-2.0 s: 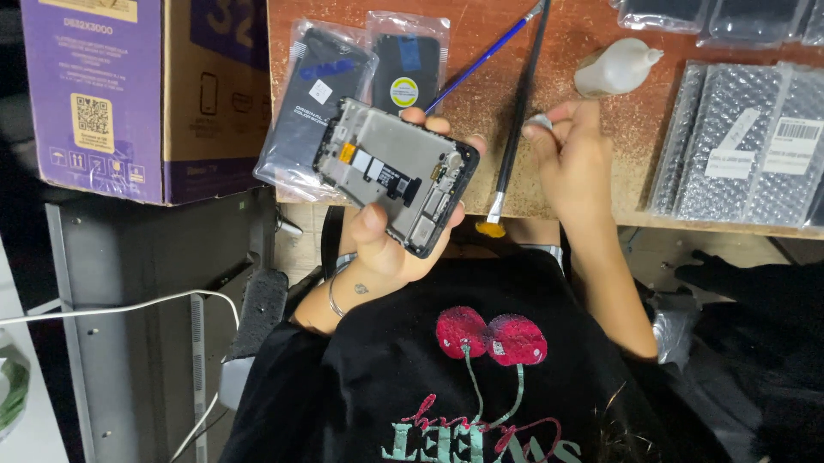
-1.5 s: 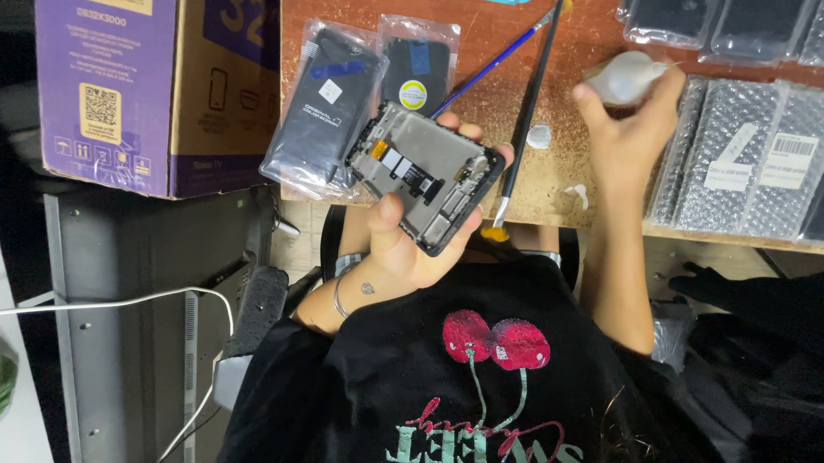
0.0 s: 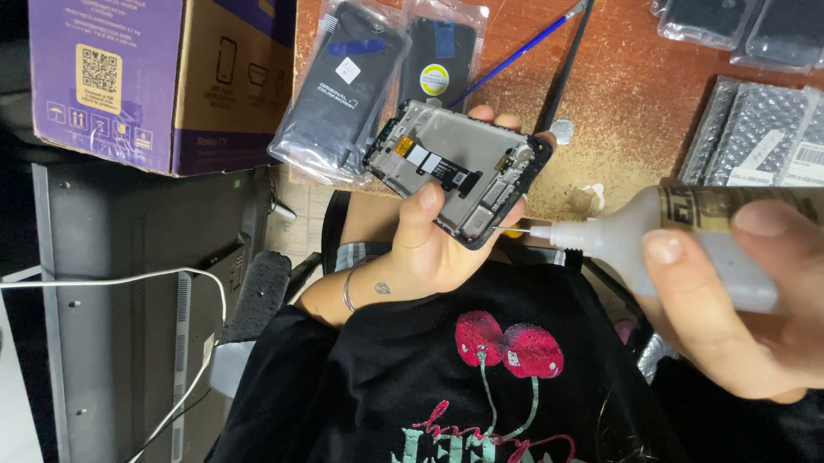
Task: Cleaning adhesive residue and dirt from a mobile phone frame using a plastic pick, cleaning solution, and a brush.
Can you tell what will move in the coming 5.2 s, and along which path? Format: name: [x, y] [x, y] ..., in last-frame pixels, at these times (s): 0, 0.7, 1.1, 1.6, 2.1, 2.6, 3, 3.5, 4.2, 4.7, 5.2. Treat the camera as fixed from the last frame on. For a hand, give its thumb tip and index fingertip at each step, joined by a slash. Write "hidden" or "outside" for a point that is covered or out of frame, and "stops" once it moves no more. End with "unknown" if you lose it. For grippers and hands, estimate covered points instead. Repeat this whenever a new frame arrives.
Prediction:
phone frame: [456, 172] [458, 168] [449, 173] [450, 172] [447, 176] [441, 181] [448, 196] [437, 203] [435, 204] [436, 205] [437, 197]
gray plastic pick: [561, 131] [561, 131] [561, 131] [561, 131] [565, 125] [577, 136] [572, 283] [551, 278] [539, 280] [540, 276] [589, 262]
plastic squeeze bottle: [689, 244] [660, 177] [676, 102] stops
left hand: [434, 188]/[486, 114] [432, 176]/[489, 118] [419, 192]/[479, 118] [431, 195]/[477, 117] [423, 199]/[473, 120] [428, 206]/[467, 122] [458, 251]/[470, 139] [468, 260]/[458, 143] [465, 256]/[456, 143] [473, 253]/[457, 143] [466, 244]/[457, 138]
right hand: [689, 253]/[627, 251] [577, 200]/[681, 122] [623, 94]/[694, 90] [564, 129]/[575, 117] [555, 130]/[574, 132] [565, 139]/[583, 116] [557, 269]/[586, 268] [539, 272]/[574, 283] [532, 274]/[563, 286] [531, 272]/[560, 288] [532, 259]/[554, 274]

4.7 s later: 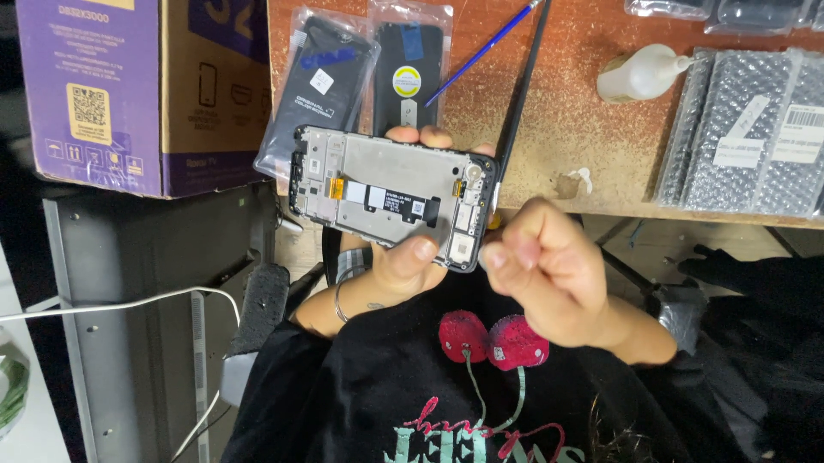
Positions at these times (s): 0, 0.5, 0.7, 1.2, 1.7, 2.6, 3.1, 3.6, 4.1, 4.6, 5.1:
phone frame: [391, 195] [393, 188] [415, 179] [425, 178] [415, 176] [357, 209] [373, 242] [374, 259] [367, 242] [367, 235] [371, 234]
gray plastic pick: [485, 255] [524, 235] [542, 226] [484, 234] [486, 223] [542, 137] [561, 108] stops
left hand: [431, 240]/[408, 134] [424, 232]/[409, 129] [400, 208]/[440, 121] [414, 213]/[450, 124] [423, 212]/[439, 119] [446, 237]/[382, 144] [487, 260]/[392, 177] [499, 266]/[405, 196] [485, 267]/[399, 169] [483, 261]/[406, 153] [487, 251]/[401, 161]
right hand: [495, 255]/[526, 269] [493, 242]/[517, 255] [553, 222]/[581, 205] [505, 232]/[510, 215] [501, 221]/[510, 205] [550, 118]/[554, 119] [495, 217]/[502, 202] [501, 206]/[500, 211] [507, 215]/[498, 213] [508, 212]/[504, 209] [498, 199]/[507, 202]

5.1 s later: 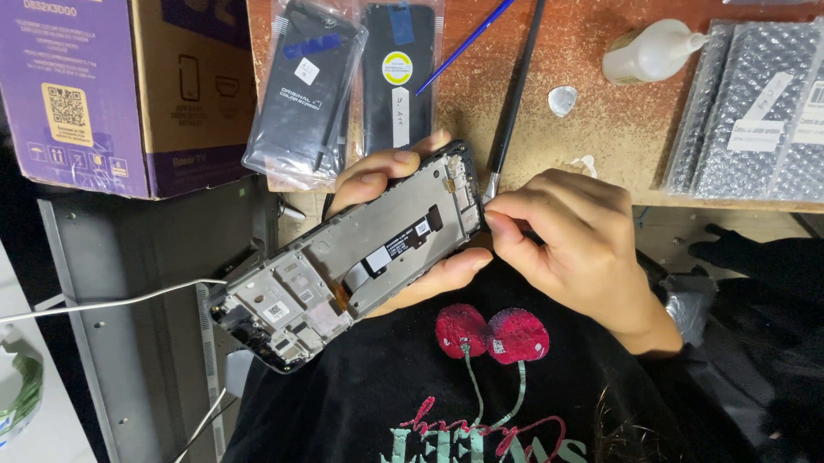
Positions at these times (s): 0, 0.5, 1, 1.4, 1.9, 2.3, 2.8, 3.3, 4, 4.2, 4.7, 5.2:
phone frame: [354, 255] [342, 238] [350, 257] [349, 260] [346, 230] [382, 182] [388, 168] [387, 170] [347, 246] [351, 244] [341, 249] [318, 186]
gray plastic pick: [561, 100] [561, 100] [561, 100] [561, 100] [561, 100] [561, 100] [561, 100] [561, 100] [561, 100] [556, 119] [560, 121] [460, 236]
left hand: [479, 265]/[380, 181] [454, 270]/[376, 168] [470, 279]/[380, 183] [475, 280]/[378, 185] [452, 270]/[381, 163] [410, 227]/[409, 122] [374, 201]/[414, 111] [373, 207]/[411, 109] [425, 328]/[375, 184] [432, 325]/[387, 203] [407, 358]/[381, 183] [311, 256]/[397, 149]
right hand: [491, 210]/[501, 211] [489, 231]/[491, 211] [499, 212]/[501, 218] [494, 216]/[499, 223] [500, 202]/[503, 219] [510, 221]/[518, 232] [602, 233]/[603, 237] [644, 241]/[692, 265] [546, 121]/[570, 85] [546, 122]/[559, 106] [571, 124]/[569, 107] [493, 239]/[515, 198]

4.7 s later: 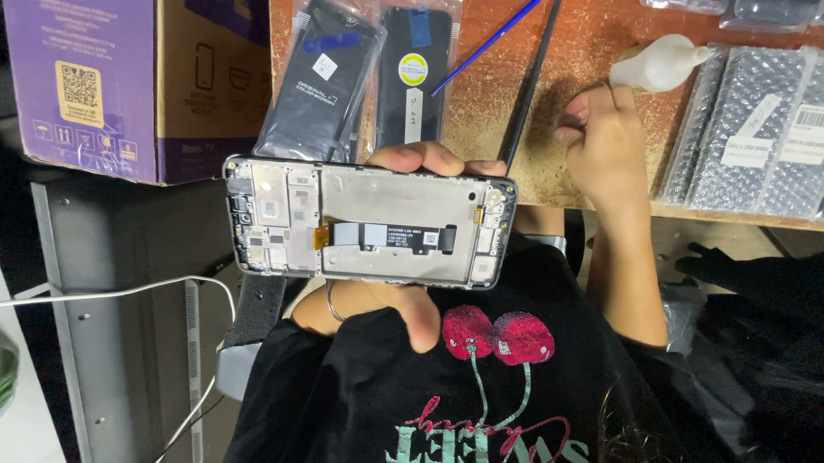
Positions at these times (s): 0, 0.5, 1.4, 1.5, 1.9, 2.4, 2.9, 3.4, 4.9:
phone frame: [369, 223] [348, 162] [352, 147] [363, 138] [404, 127] [455, 129] [464, 127] [465, 130] [413, 159]
gray plastic pick: [570, 122] [485, 211] [445, 228] [444, 249] [524, 232] [630, 238] [608, 225] [641, 223] hidden
left hand: [426, 335]/[415, 159] [337, 231]/[425, 131] [336, 203]/[449, 127] [341, 185]/[446, 126] [349, 122]/[461, 97] [386, 100]/[509, 85] [427, 113]/[511, 81] [425, 114]/[511, 83] [377, 165]/[446, 81]
right hand: [575, 130]/[574, 113] [505, 230]/[528, 190] [481, 225]/[487, 216] [467, 238]/[468, 244] [496, 203]/[505, 191] [541, 196]/[557, 179] [529, 201]/[553, 194] [544, 198]/[568, 194] [516, 268]/[546, 279]

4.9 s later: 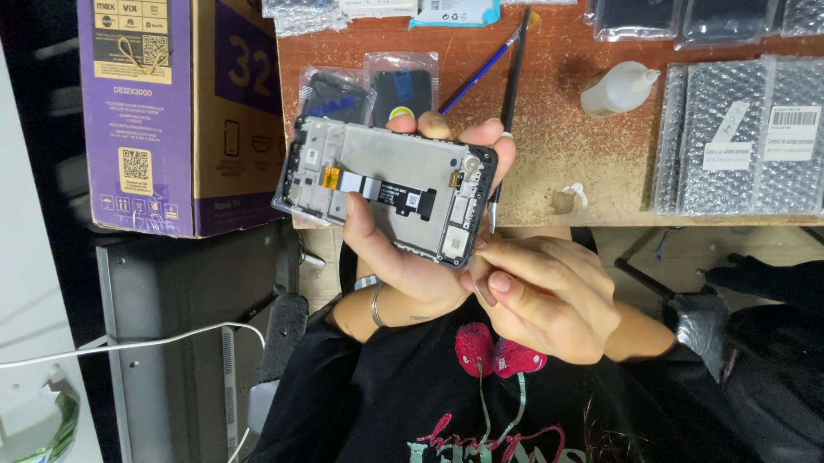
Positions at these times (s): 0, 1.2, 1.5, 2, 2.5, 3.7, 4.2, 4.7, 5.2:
phone frame: [385, 189] [333, 246] [331, 254] [356, 223] [410, 185] [387, 198] [388, 187] [422, 173] [423, 172]
gray plastic pick: [484, 288] [492, 301] [493, 297] [490, 273] [487, 280] hidden hidden hidden hidden
left hand: [355, 197]/[405, 125] [331, 287]/[332, 186] [337, 296]/[331, 198] [342, 253]/[364, 165] [367, 186]/[428, 133] [358, 219]/[402, 148] [346, 198]/[410, 135] [347, 166]/[444, 122] [347, 169]/[453, 119]
right hand: [478, 272]/[495, 276] [465, 292]/[504, 293] [469, 289]/[503, 290] [465, 274]/[505, 271] [470, 281]/[493, 269] [484, 270]/[487, 253] [555, 233]/[562, 225] [717, 313]/[727, 324] [750, 305]/[753, 307]

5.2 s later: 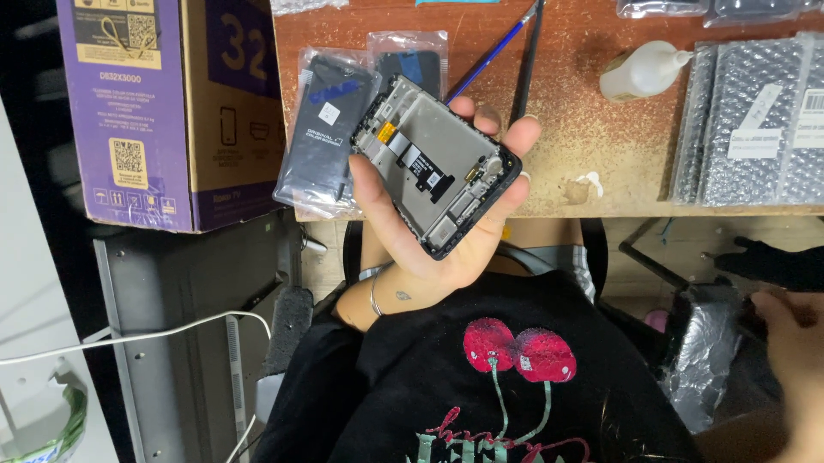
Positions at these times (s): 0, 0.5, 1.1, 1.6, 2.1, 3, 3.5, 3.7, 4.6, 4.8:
phone frame: [434, 165] [448, 168] [481, 185] [470, 179] [461, 175] [434, 178] [428, 176] [426, 175] [422, 173] [420, 171]
gray plastic pick: hidden hidden [547, 251] [546, 238] [527, 243] [519, 262] [508, 271] [511, 262] [517, 243] [512, 246]
left hand: [352, 162]/[467, 107] [366, 163]/[481, 112] [429, 154]/[530, 151] [428, 151]/[512, 144] [427, 152]/[499, 142] [456, 196]/[470, 130] [452, 195]/[461, 127] [450, 193]/[460, 125] [441, 187]/[448, 120] [437, 184]/[446, 119]
right hand: [764, 295]/[766, 297] [768, 281]/[762, 280] [568, 253]/[570, 239] [582, 238]/[573, 229] [547, 251]/[553, 234] [531, 283]/[553, 279] [522, 276]/[547, 280] [521, 259]/[540, 268] [521, 235]/[562, 254] [517, 248]/[555, 259]

